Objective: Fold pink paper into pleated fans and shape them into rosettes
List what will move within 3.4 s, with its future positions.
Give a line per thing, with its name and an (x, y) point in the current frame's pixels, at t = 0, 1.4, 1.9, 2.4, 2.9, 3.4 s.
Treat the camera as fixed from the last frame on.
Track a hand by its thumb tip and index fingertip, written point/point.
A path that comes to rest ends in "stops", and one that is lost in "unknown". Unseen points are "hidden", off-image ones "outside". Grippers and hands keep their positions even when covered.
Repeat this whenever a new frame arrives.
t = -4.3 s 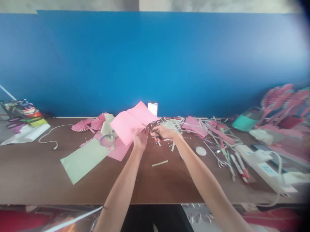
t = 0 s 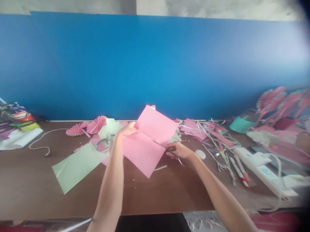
creased pink paper sheet: (149, 140) (147, 142) (149, 142) (149, 143) (150, 144) (151, 146)
left hand: (142, 130)/(140, 120) (145, 133)/(144, 123) (147, 133)/(147, 121) (147, 133)/(145, 130) (149, 135)/(145, 131) (148, 133)/(148, 131)

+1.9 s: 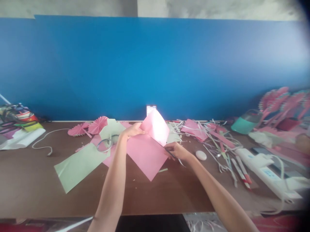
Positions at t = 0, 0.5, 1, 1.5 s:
left hand: (148, 133)/(148, 122) (147, 133)/(146, 130) (149, 135)/(146, 132) (149, 134)/(149, 132)

